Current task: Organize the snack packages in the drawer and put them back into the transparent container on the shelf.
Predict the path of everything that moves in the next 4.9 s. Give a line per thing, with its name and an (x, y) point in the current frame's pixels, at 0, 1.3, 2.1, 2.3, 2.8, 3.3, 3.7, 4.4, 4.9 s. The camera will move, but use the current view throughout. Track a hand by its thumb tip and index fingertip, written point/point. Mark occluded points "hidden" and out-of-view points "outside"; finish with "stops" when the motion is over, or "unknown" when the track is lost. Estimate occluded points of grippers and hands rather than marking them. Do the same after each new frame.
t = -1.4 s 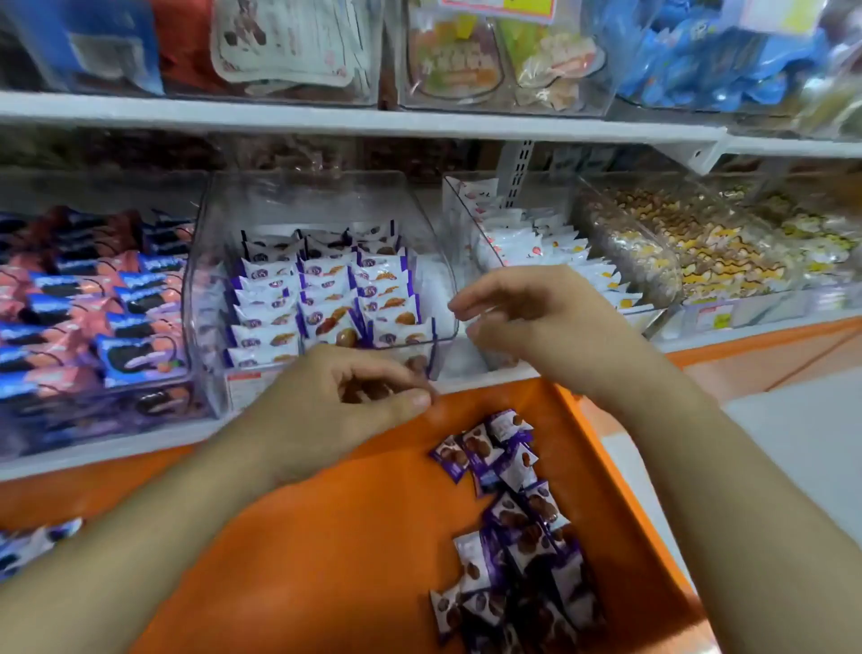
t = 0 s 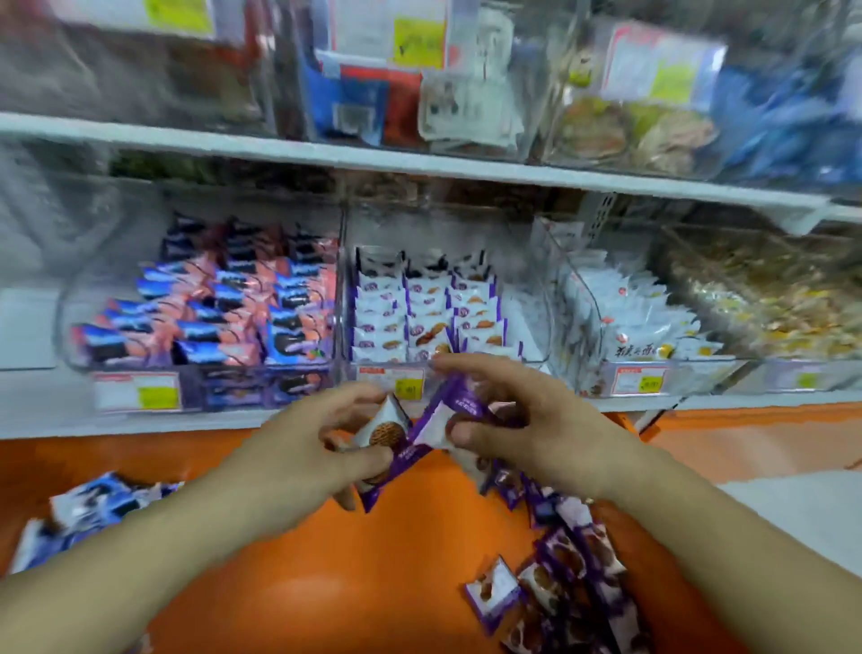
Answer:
purple and white waffle snack packet: (382, 442) (361, 415) (358, 421) (357, 423) (355, 424) (355, 423) (369, 394) (427, 363) (428, 371)
purple and white cookie packet: (444, 415) (425, 352) (430, 353) (429, 352) (429, 339) (432, 350) (431, 348) hidden hidden
left hand: (387, 453)/(394, 395) (343, 391)/(335, 336) (352, 402)/(345, 338) (349, 403)/(342, 349) (352, 401)/(346, 349) (355, 399)/(348, 345) (351, 388)/(361, 330) (442, 355)/(447, 343) (454, 359)/(460, 350)
right hand: (453, 432)/(436, 373) (436, 357)/(435, 340) (436, 365)/(429, 335) (437, 360)/(432, 333) (433, 353)/(430, 320) (443, 357)/(445, 344) (442, 358)/(444, 343) (486, 286)/(476, 283) (493, 293)/(484, 290)

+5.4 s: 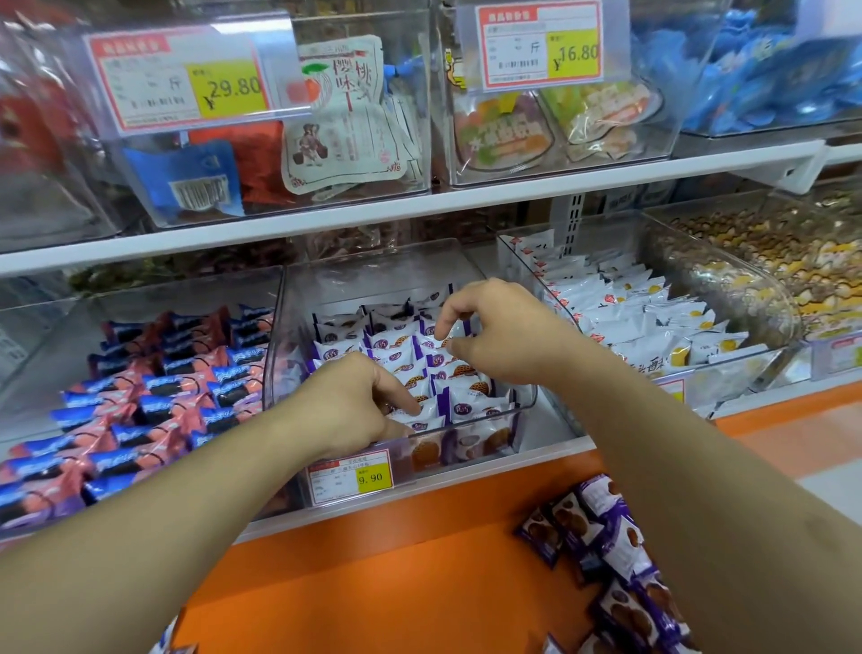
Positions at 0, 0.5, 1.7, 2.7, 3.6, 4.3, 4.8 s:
purple and white cookie packet: hidden hidden outside (166, 564) (195, 524) (199, 471) (330, 337)
purple and white chocolate cookie packet: hidden hidden (591, 506) (267, 545) (264, 519) (256, 490) (339, 344)
left hand: (414, 430)/(423, 407) (414, 434)/(421, 408) outside/(511, 637) (122, 553)/(160, 529) (181, 547)/(199, 489) (228, 536)/(229, 473) (273, 438)/(255, 342)
right hand: (451, 339)/(438, 338) (451, 340)/(438, 337) (610, 515)/(584, 489) (217, 544)/(259, 475) (279, 494)/(283, 501) (252, 522)/(298, 455) (343, 356)/(358, 326)

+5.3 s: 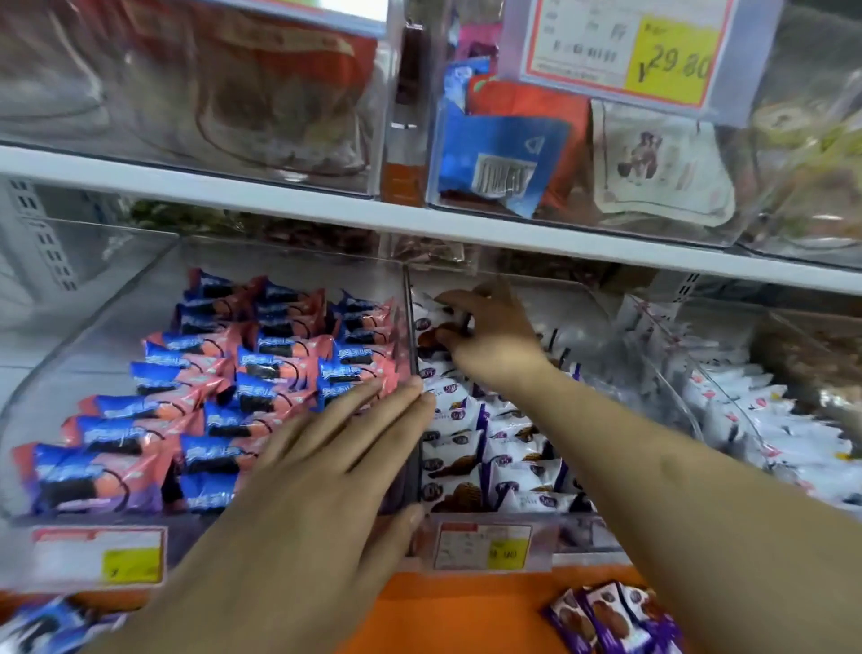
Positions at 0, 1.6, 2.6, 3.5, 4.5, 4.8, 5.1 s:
blue and pink cookie packet: outside outside outside outside (329, 474) (323, 479) (323, 479)
purple and white cookie packet: hidden (616, 630) outside outside (44, 578) (52, 577) (44, 590)
purple and white waffle snack packet: hidden (573, 633) outside hidden hidden hidden hidden
left hand: (421, 511)/(419, 404) outside outside outside (131, 581)/(101, 523) (146, 581)/(113, 524) (134, 596)/(106, 535)
right hand: (441, 329)/(437, 298) outside/(604, 605) outside outside (337, 481)/(328, 439) (329, 494)/(327, 453) (329, 498)/(334, 457)

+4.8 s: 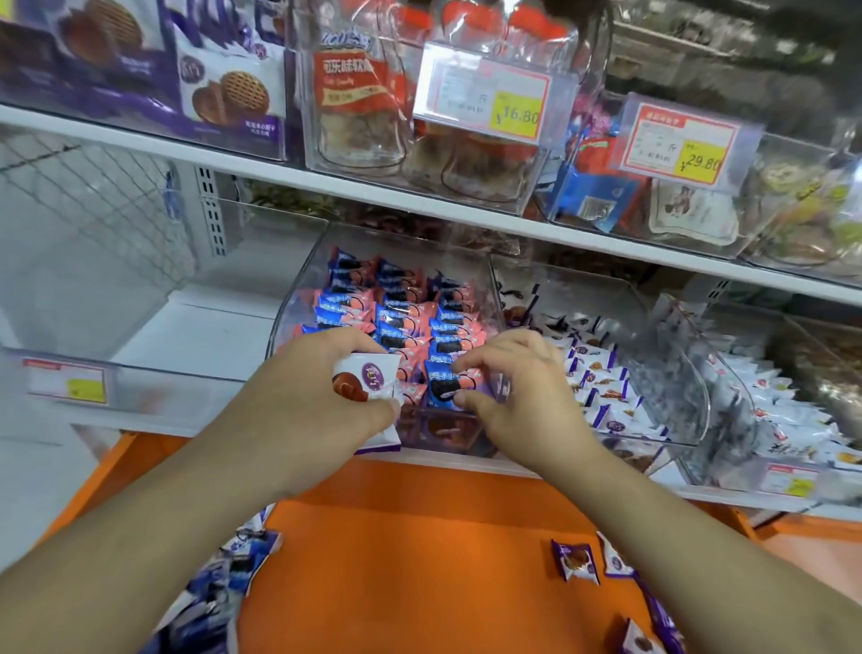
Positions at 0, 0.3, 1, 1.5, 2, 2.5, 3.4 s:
purple and white cookie packet: (366, 391) (365, 395) (367, 400) (406, 391) (534, 365) (467, 355) (479, 373)
purple and white waffle snack packet: hidden hidden hidden (448, 384) (434, 410) (502, 379) (539, 385)
left hand: (402, 402)/(396, 369) (398, 407)/(394, 374) (403, 413)/(397, 373) (444, 426)/(457, 368) (492, 357)/(484, 349) (531, 395)/(500, 327) (495, 373)/(494, 332)
right hand: (455, 396)/(457, 370) (452, 401)/(456, 375) (463, 402)/(453, 389) (479, 382)/(460, 352) (545, 398)/(565, 365) (558, 410)/(572, 319) (588, 388)/(595, 363)

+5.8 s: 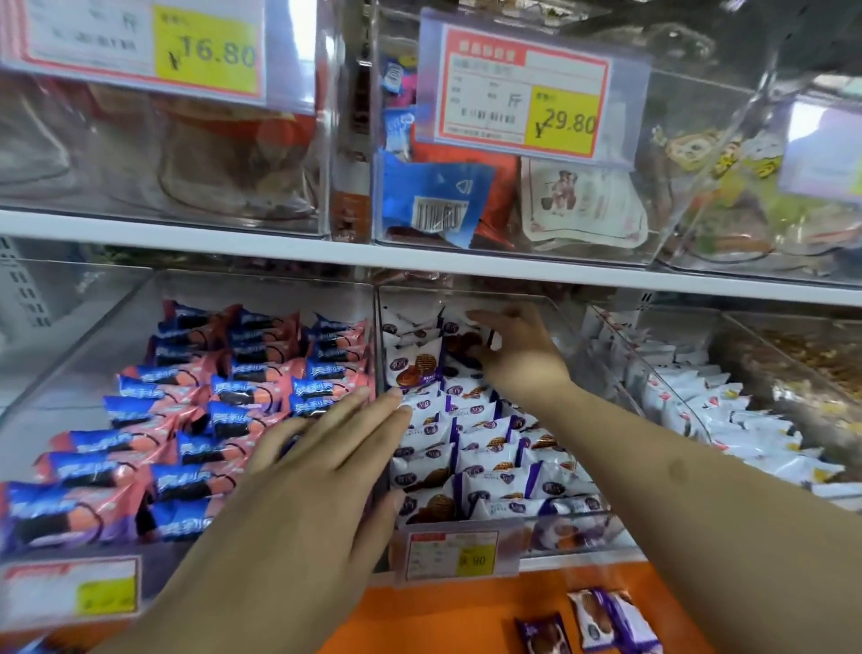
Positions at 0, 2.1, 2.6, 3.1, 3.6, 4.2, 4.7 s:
purple and white waffle snack packet: (462, 345) (490, 354) (490, 354) (490, 354) hidden hidden hidden
purple and white cookie packet: hidden outside outside (439, 613) (508, 368) (465, 342) hidden
purple and white waffle snack packet: hidden outside (570, 611) (579, 579) (660, 468) (651, 449) (632, 431)
left hand: (399, 489)/(404, 425) outside outside/(427, 603) (434, 630)/(428, 529) (506, 381)/(500, 346) (462, 359)/(462, 329) (628, 443)/(624, 402)
right hand: (479, 343)/(469, 309) outside/(577, 579) (558, 602)/(553, 540) (595, 569)/(580, 502) (657, 455)/(674, 431) (653, 441)/(671, 419) (645, 424)/(665, 423)

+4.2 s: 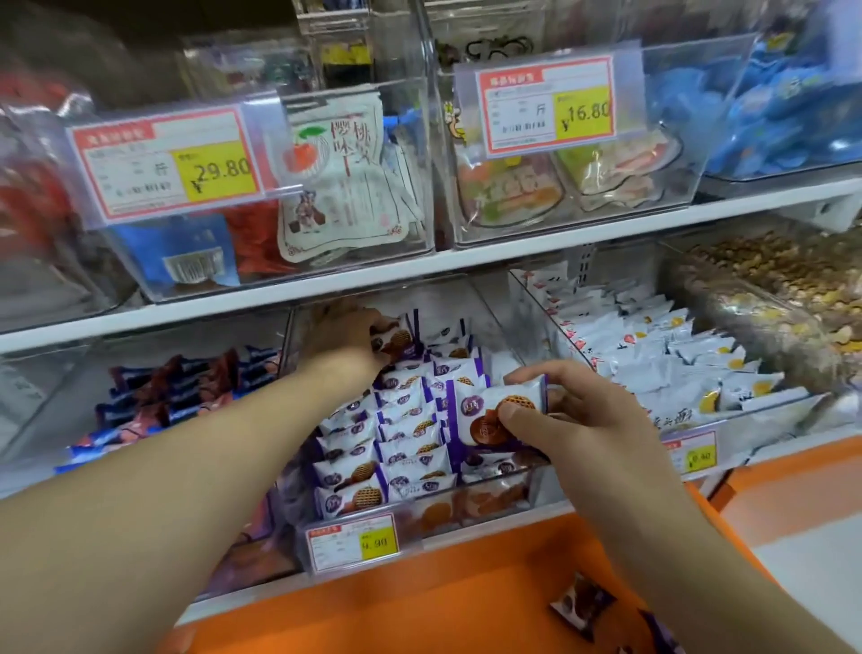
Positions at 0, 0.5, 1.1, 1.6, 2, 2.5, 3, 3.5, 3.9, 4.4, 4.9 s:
purple and white waffle snack packet: (494, 415) (466, 404) (400, 353) (402, 362) (397, 368) stops
purple and white chocolate cookie packet: (582, 604) (582, 604) (582, 604) (582, 604) (582, 604) (582, 604) (582, 604) (574, 613) (550, 645) (431, 607) (309, 614)
left hand: (392, 354)/(389, 325) (459, 417)/(465, 377) (397, 366)/(397, 335) (402, 375)/(403, 340) (506, 565)/(509, 552) outside outside/(536, 612) outside outside outside/(309, 627) outside/(210, 598)
right hand: (504, 406)/(509, 383) (478, 395)/(505, 388) (525, 440)/(495, 363) (524, 447)/(503, 359) (577, 526)/(535, 494) outside/(601, 653) outside (599, 633)/(550, 584) outside/(535, 639) outside/(409, 588) outside/(279, 579)

